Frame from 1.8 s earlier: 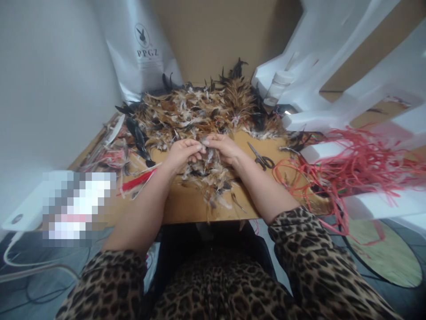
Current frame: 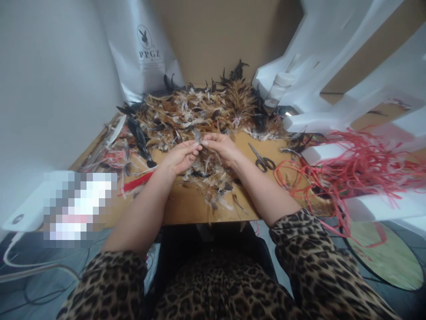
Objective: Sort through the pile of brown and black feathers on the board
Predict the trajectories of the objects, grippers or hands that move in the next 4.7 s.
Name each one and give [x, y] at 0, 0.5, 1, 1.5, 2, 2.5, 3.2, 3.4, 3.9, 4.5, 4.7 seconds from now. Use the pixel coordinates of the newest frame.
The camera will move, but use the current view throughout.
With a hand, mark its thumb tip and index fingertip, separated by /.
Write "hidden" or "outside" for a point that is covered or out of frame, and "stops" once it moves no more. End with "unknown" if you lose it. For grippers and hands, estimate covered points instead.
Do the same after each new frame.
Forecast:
small bunch of brown feathers with grey fluff: [199, 138] [197, 136] [205, 141] [210, 147] [200, 140] [212, 146] [199, 136] [199, 135] [204, 140] [196, 134] [198, 136]
left hand: [200, 146]/[199, 144] [198, 143]/[196, 142] [203, 149]/[202, 148] [208, 156]/[206, 154] [198, 147]/[198, 146] [209, 156]/[208, 154] [199, 144]/[196, 143] [200, 143]/[196, 142] [203, 145]/[200, 144] [198, 141]/[195, 141] [200, 144]/[198, 143]
right hand: [202, 143]/[205, 141] [202, 143]/[210, 145] [212, 126]/[216, 133] [215, 124]/[217, 131] [225, 121]/[226, 132] [215, 127]/[216, 133] [220, 121]/[213, 128] [215, 125]/[209, 132] [210, 128]/[206, 138] [206, 135]/[204, 134] [204, 139]/[203, 138]

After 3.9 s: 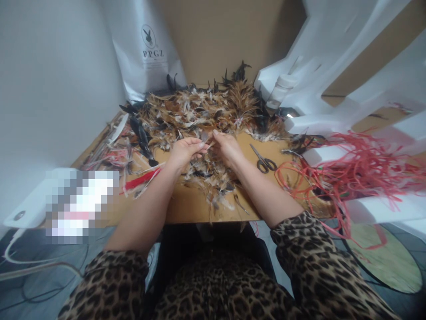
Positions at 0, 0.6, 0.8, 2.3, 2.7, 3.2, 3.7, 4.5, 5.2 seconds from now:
small bunch of brown feathers with grey fluff: [206, 140] [199, 134] [201, 136] [204, 142] [197, 137] [200, 138] [204, 144] [184, 134] [185, 132]
left hand: [206, 144]/[202, 144] [200, 141]/[198, 141] [202, 144]/[200, 142] [207, 149]/[207, 148] [201, 143]/[201, 142] [204, 145]/[204, 146] [208, 149]/[207, 150] [186, 136]/[186, 138] [188, 138]/[187, 139]
right hand: [213, 128]/[208, 138] [209, 135]/[206, 134] [207, 139]/[206, 138] [204, 143]/[207, 145] [202, 148]/[203, 141] [203, 149]/[202, 145] [203, 143]/[206, 144] [212, 143]/[214, 147] [210, 140]/[211, 142]

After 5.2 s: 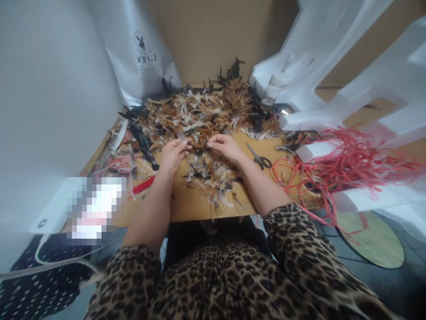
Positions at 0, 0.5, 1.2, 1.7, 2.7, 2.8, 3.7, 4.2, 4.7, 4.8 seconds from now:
small bunch of brown feathers with grey fluff: [184, 137] [190, 139] [184, 136] [195, 145] [196, 143] [197, 144] [200, 145] stops
left hand: [187, 142]/[187, 143] [193, 144]/[191, 145] [188, 142]/[186, 142] [197, 153]/[196, 154] [199, 150]/[198, 150] [200, 151]/[200, 152] [202, 150]/[201, 151] stops
right hand: [208, 144]/[209, 145] [207, 153]/[205, 153] [207, 140]/[208, 141] [216, 137]/[217, 137] [205, 143]/[209, 147] [204, 144]/[208, 148] [202, 148]/[203, 149] stops

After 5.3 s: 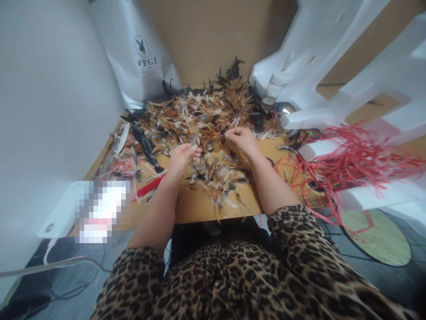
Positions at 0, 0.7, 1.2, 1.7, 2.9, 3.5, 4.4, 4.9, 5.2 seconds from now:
small bunch of brown feathers with grey fluff: [194, 140] [193, 140] [196, 141] [195, 140] [183, 135] [197, 141] [203, 144] stops
left hand: [198, 146]/[196, 147] [197, 146]/[196, 147] [198, 148]/[198, 148] [197, 147]/[197, 147] [186, 143]/[184, 142] [197, 148]/[195, 148] [204, 153]/[204, 154] [206, 154]/[206, 156] [204, 151]/[203, 153]
right hand: [225, 135]/[225, 136] [217, 148]/[216, 149] [215, 146]/[220, 145] [223, 148]/[225, 148] [219, 141]/[218, 142] [208, 145]/[208, 147] [203, 148]/[207, 149] stops

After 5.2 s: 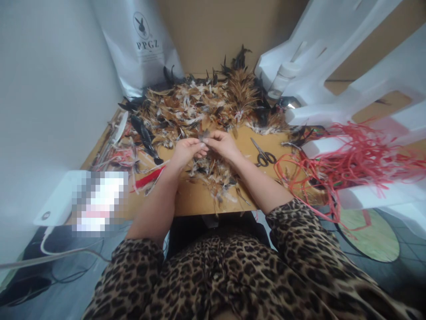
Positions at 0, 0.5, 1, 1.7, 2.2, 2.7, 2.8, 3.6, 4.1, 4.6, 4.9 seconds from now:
small bunch of brown feathers with grey fluff: [204, 137] [199, 136] [194, 131] [175, 124] [177, 123] [179, 124] [179, 124] [178, 123] [183, 125] [191, 128] [195, 132]
small heap of loose feather scraps: [216, 175] [216, 175] [216, 175] [219, 177] [227, 175] [228, 176] [228, 176] [216, 173] [213, 175] stops
single brown feather with pale fluff: hidden hidden hidden hidden hidden hidden hidden hidden hidden [223, 145] [208, 144]
left hand: [206, 144]/[205, 146] [202, 143]/[200, 143] [196, 137]/[195, 138] [180, 129]/[179, 130] [182, 129]/[181, 131] [184, 130]/[183, 132] [183, 130]/[182, 132] [183, 129]/[182, 132] [187, 132]/[186, 134] [193, 136]/[193, 137] [198, 139]/[197, 140]
right hand: [204, 139]/[207, 142] [201, 147]/[204, 145] [211, 135]/[213, 137] [197, 172]/[196, 171] [215, 148]/[214, 150] [231, 143]/[228, 142] [239, 152]/[234, 152] [224, 171]/[218, 169] [242, 155]/[243, 155] [227, 144]/[226, 143] [208, 146]/[211, 143]

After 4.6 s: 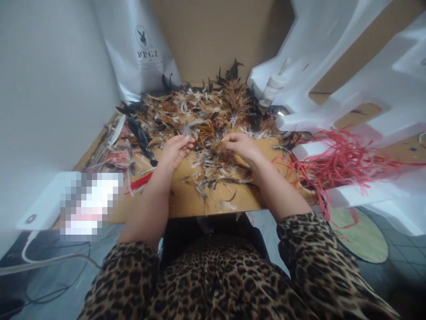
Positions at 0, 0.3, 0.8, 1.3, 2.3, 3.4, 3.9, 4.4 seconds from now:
small bunch of brown feathers with grey fluff: [188, 131] [192, 134] [196, 139] [190, 135] [197, 137] [199, 141] stops
single brown feather with pale fluff: [219, 148] [204, 146] [206, 141] [212, 136] [207, 141] [203, 143] stops
left hand: [190, 138]/[189, 139] [194, 141]/[193, 142] [198, 148]/[199, 148] [192, 142]/[191, 140] [199, 144]/[198, 144] [202, 147]/[203, 147] [201, 142]/[196, 142] [202, 145]/[200, 144]
right hand: [222, 146]/[222, 145] [204, 148]/[207, 145] [208, 144]/[211, 142] [211, 139]/[215, 140] [204, 143]/[210, 146] stops

